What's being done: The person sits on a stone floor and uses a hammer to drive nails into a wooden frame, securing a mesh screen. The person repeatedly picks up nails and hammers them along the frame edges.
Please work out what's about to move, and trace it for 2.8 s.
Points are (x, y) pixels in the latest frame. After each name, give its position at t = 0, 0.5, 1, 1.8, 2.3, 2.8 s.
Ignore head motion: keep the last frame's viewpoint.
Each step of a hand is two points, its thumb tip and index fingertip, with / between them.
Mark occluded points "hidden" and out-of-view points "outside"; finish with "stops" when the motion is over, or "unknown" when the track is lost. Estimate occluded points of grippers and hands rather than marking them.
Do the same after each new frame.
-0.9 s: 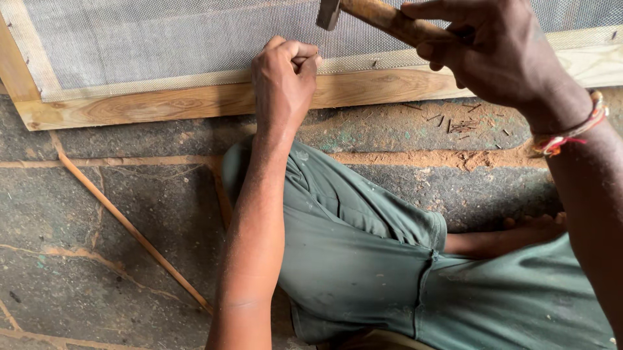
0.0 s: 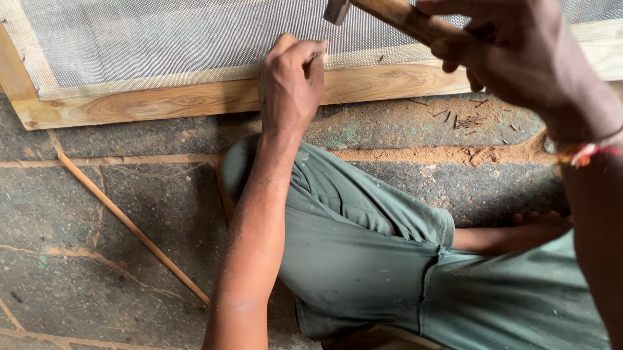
hammer with wooden handle: (414, 23) (404, 55) (391, 61) (370, 72) (363, 82) (370, 80)
left hand: (323, 56)/(319, 48) (322, 60)/(317, 57) (320, 61)/(316, 61) (186, 38)/(123, 18) (186, 38)/(121, 20) (189, 40)/(128, 25)
right hand: (438, 39)/(427, 8) (426, 85)/(425, 49) (412, 101)/(405, 69) (389, 97)/(386, 70) (386, 106)/(381, 78) (394, 105)/(392, 76)

